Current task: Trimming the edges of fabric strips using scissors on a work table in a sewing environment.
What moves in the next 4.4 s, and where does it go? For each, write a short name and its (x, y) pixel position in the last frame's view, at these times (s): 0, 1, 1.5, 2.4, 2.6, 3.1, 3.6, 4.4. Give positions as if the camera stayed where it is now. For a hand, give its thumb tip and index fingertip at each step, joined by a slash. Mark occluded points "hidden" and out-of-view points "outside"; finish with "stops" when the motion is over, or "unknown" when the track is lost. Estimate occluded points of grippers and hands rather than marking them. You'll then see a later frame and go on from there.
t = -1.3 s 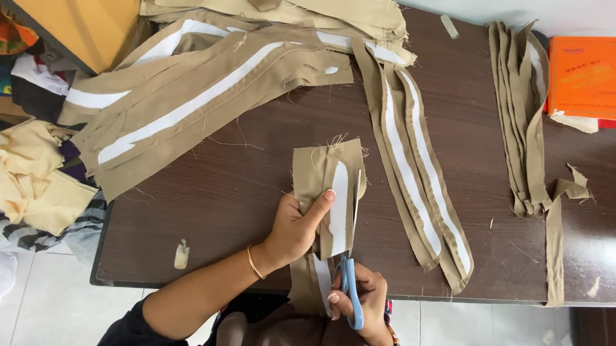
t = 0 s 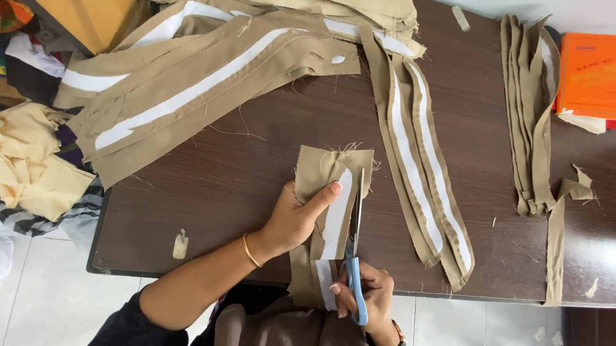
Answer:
blue-handled scissors: (353, 255) (363, 260) (373, 261) (370, 256) (370, 256) (372, 255) (376, 256) (378, 258)
khaki fabric strip with white band: (327, 213) (328, 215) (330, 219) (330, 222) (330, 222) (329, 222) (327, 222) (326, 227)
left hand: (337, 187)/(339, 197) (338, 190)/(350, 184) (344, 196)/(348, 206) (347, 200)/(333, 215) (347, 200)/(320, 214) (346, 201)/(314, 211) (344, 202)/(323, 216) (345, 212)/(329, 219)
right hand: (328, 283)/(344, 294) (339, 286)/(359, 301) (358, 307)/(363, 296) (352, 292)/(358, 289) (350, 285)/(359, 291) (351, 284)/(366, 293) (356, 286)/(372, 293) (365, 302)/(375, 293)

